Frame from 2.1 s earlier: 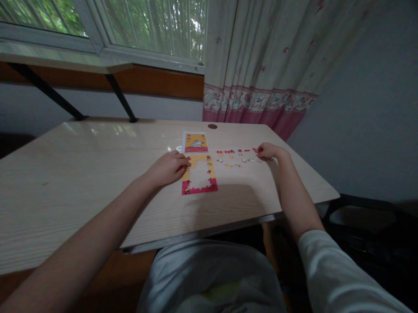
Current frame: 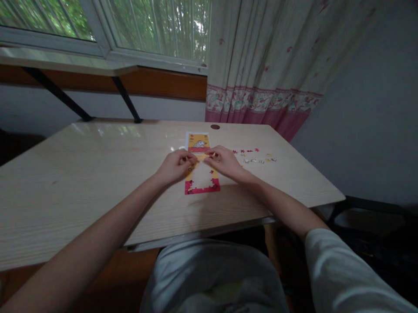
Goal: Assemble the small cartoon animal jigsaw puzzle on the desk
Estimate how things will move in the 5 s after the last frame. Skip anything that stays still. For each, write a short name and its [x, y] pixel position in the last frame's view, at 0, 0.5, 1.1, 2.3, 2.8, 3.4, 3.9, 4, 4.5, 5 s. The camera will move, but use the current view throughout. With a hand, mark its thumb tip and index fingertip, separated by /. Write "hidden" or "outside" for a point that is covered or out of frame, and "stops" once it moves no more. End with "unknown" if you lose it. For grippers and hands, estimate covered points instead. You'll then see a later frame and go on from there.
yellow jigsaw piece: hidden hidden hidden hidden hidden [226, 156] [226, 156] [226, 156] [223, 155] [205, 160]
left hand: [193, 160]/[196, 162] [188, 164]/[196, 163] [192, 165]/[198, 164] [195, 169]/[202, 166] [196, 169]/[202, 167] [195, 169]/[202, 167] [192, 166]/[199, 165] [191, 166]/[198, 165] [192, 167]/[199, 166] [200, 162]/[201, 164]
right hand: [204, 159]/[204, 156] [203, 164]/[203, 162] [204, 162]/[203, 162] [214, 161]/[212, 159] [233, 149]/[230, 149] [226, 156]/[226, 156] [227, 158]/[227, 158] [227, 159]/[227, 158] [225, 158]/[223, 156] [206, 162]/[206, 159]

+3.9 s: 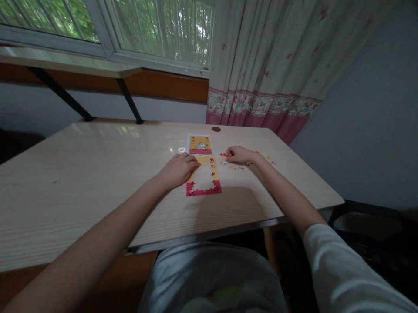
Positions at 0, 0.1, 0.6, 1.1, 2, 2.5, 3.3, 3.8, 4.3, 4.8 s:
yellow jigsaw piece: [227, 158] [227, 159] [224, 157] [207, 162] [202, 166] [204, 163] [205, 161] [208, 163] stops
left hand: [193, 168]/[199, 167] [192, 167]/[199, 167] [193, 168]/[200, 167] [201, 163]/[202, 166] [197, 166]/[200, 167] [202, 164]/[203, 167] [201, 161]/[200, 164] [192, 165]/[199, 165] [196, 166]/[203, 166] [198, 166]/[203, 165]
right hand: [227, 160]/[228, 160] [228, 161]/[228, 160] [226, 160]/[224, 159] [207, 163]/[207, 161] [208, 177]/[206, 173] [204, 165]/[202, 160] [211, 162]/[210, 163] [212, 164]/[212, 164] stops

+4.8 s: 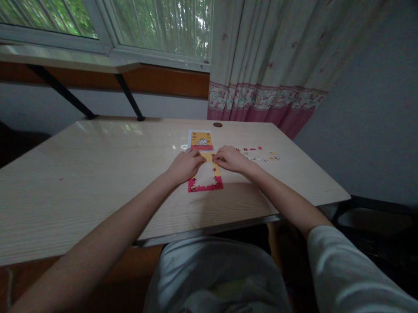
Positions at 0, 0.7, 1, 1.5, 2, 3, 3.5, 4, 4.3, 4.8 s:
left hand: [199, 163]/[204, 162] [199, 163]/[205, 161] [201, 163]/[205, 161] [200, 164]/[205, 162] [199, 164]/[205, 162] [187, 164]/[193, 166] [186, 165]/[192, 168] [189, 168]/[192, 168] stops
right hand: [215, 161]/[213, 163] [216, 162]/[213, 163] [216, 161]/[213, 163] [214, 162]/[210, 162] [215, 162]/[209, 162] [215, 163]/[211, 164] [262, 147]/[260, 149] [242, 155]/[241, 157] [241, 156]/[236, 157] [241, 154]/[238, 156]

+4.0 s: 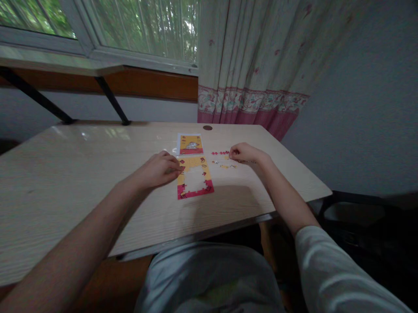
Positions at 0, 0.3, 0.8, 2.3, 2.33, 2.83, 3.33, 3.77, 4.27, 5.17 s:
yellow patterned jigsaw piece: [261, 155] [261, 155] [261, 155] [261, 155] [261, 155] [260, 154] [250, 151] [245, 153] [252, 150] [250, 151]
right hand: [232, 157]/[232, 160] [231, 158]/[226, 159] [231, 156]/[229, 158] [264, 155]/[265, 155] [264, 155]/[265, 155] [260, 157]/[261, 156] [253, 154]/[253, 152] [247, 156]/[246, 156] [255, 153]/[254, 152] [252, 153]/[252, 154]

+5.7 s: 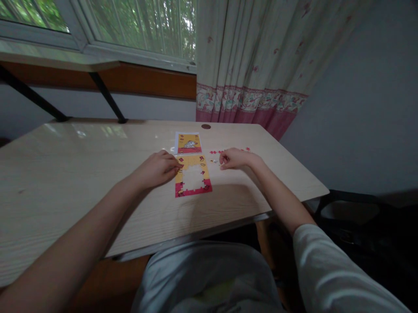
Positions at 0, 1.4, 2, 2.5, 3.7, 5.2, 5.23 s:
yellow and white jigsaw piece: [221, 165] [194, 158] [192, 160] [187, 171] stops
left hand: [178, 169]/[181, 169] [186, 162]/[184, 167] [180, 158]/[181, 160] [179, 165]/[178, 160] [182, 167]/[181, 161] [175, 169]/[184, 169] [175, 168]/[183, 169]
right hand: [223, 169]/[222, 166] [195, 158]/[194, 157] [196, 161]/[195, 161] [191, 170]/[191, 170] [197, 165]/[195, 166] [255, 150]/[254, 152] [254, 150]/[254, 152]

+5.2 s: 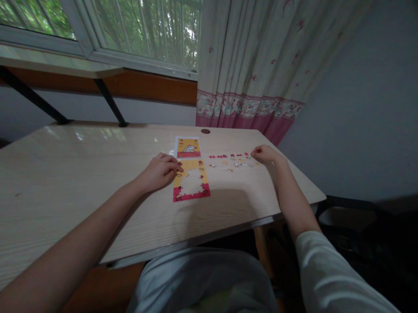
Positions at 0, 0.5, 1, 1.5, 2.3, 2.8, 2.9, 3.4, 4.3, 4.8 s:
left hand: [174, 172]/[183, 173] [174, 171]/[181, 172] [174, 171]/[181, 173] [174, 170]/[181, 172] [176, 171]/[184, 172] [176, 172]/[184, 173] [176, 172]/[184, 173] [174, 170]/[181, 172] [177, 176]/[176, 167] [177, 176]/[176, 166]
right hand: [253, 155]/[252, 157] [249, 157]/[247, 155] [248, 155]/[247, 157] [253, 155]/[253, 158] [254, 156]/[254, 158] [254, 156]/[253, 158] [254, 156]/[253, 158] [236, 158]/[237, 161] [248, 158]/[250, 161] [257, 166]/[258, 163]

